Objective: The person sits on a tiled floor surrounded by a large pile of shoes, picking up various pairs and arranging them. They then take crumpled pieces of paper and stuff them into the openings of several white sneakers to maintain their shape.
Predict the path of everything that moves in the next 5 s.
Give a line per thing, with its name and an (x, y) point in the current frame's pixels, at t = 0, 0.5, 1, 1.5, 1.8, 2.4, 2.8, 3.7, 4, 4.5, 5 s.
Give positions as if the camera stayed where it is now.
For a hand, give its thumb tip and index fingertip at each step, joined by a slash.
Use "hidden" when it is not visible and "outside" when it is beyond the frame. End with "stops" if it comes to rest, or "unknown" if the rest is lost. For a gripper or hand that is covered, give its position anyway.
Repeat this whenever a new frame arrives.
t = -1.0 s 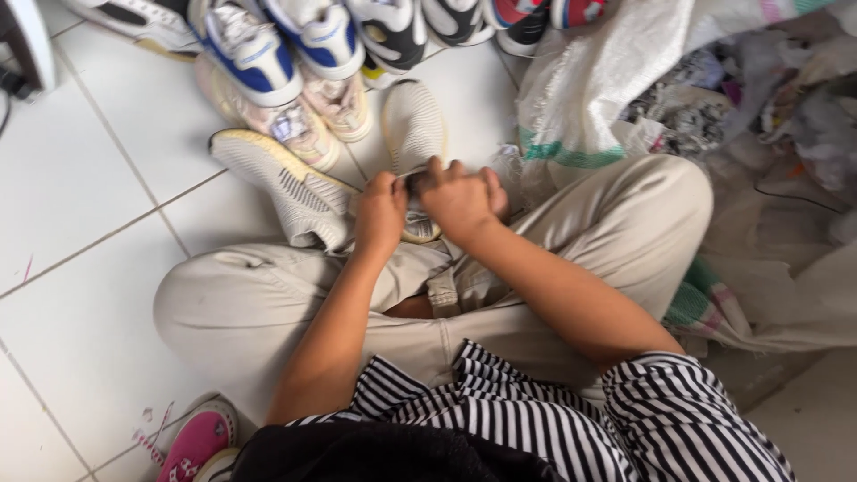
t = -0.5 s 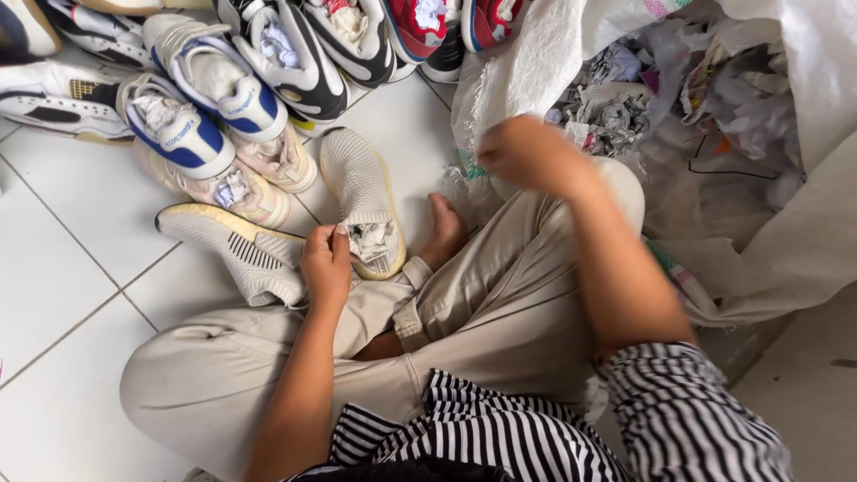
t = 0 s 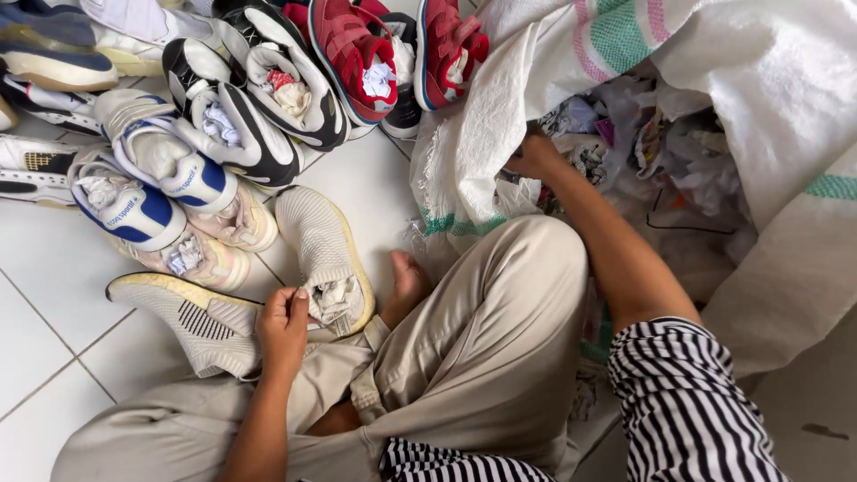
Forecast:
cream knit sneaker: (325, 258) (327, 260) (323, 263) (317, 268) (306, 279) (65, 461) stops
crumpled printed paper: hidden hidden hidden hidden (542, 168) (350, 309) (297, 304) (322, 267) (345, 259) (362, 258) (381, 251)
left hand: (300, 292)/(306, 299) (301, 292)/(306, 297) (303, 292)/(308, 297) (304, 292)/(310, 297) (309, 290)/(311, 293) (370, 345)/(303, 297) (315, 304)/(301, 282) (270, 311)/(266, 289) (285, 309)/(284, 288) (294, 302)/(309, 299) (323, 312)/(325, 318)
right hand: (508, 166)/(514, 153) (545, 168)/(539, 151) (530, 151)/(547, 122) (554, 165)/(558, 133) (553, 163)/(546, 148) (369, 266)/(351, 274) (281, 340)/(282, 301) (368, 224)/(372, 222) (403, 203)/(407, 201) (423, 190)/(419, 189) (447, 169)/(447, 168)

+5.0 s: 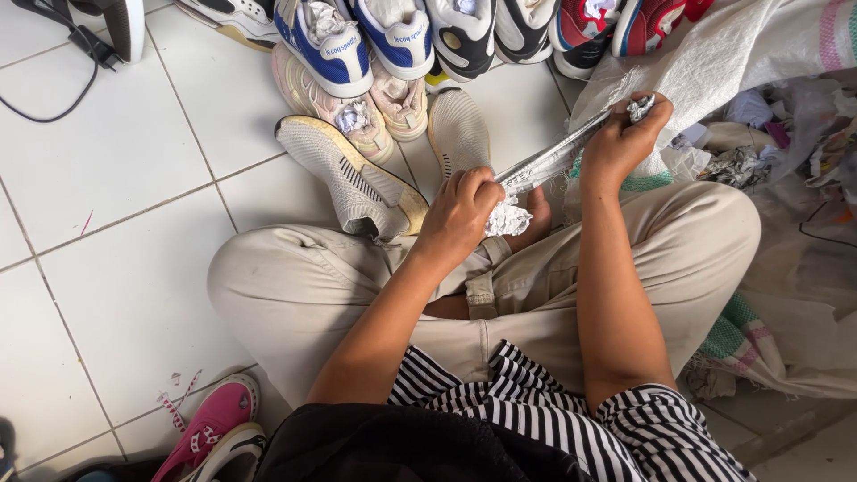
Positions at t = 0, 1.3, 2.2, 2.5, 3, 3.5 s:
cream knit sneaker: (461, 147) (461, 147) (456, 169) (451, 169) (451, 164) (460, 157)
crumpled printed paper: (552, 158) (507, 168) (465, 199) (467, 217) (470, 205) (465, 205)
left hand: (496, 190)/(493, 197) (414, 191)/(401, 142) (450, 188)/(447, 189) (455, 194)/(452, 197) (455, 201)/(444, 179) (450, 202)/(440, 177)
right hand: (631, 103)/(638, 99) (509, 180)/(513, 147) (471, 204)/(472, 185) (474, 185)/(477, 166) (471, 196)/(485, 171) (475, 209)/(484, 186)

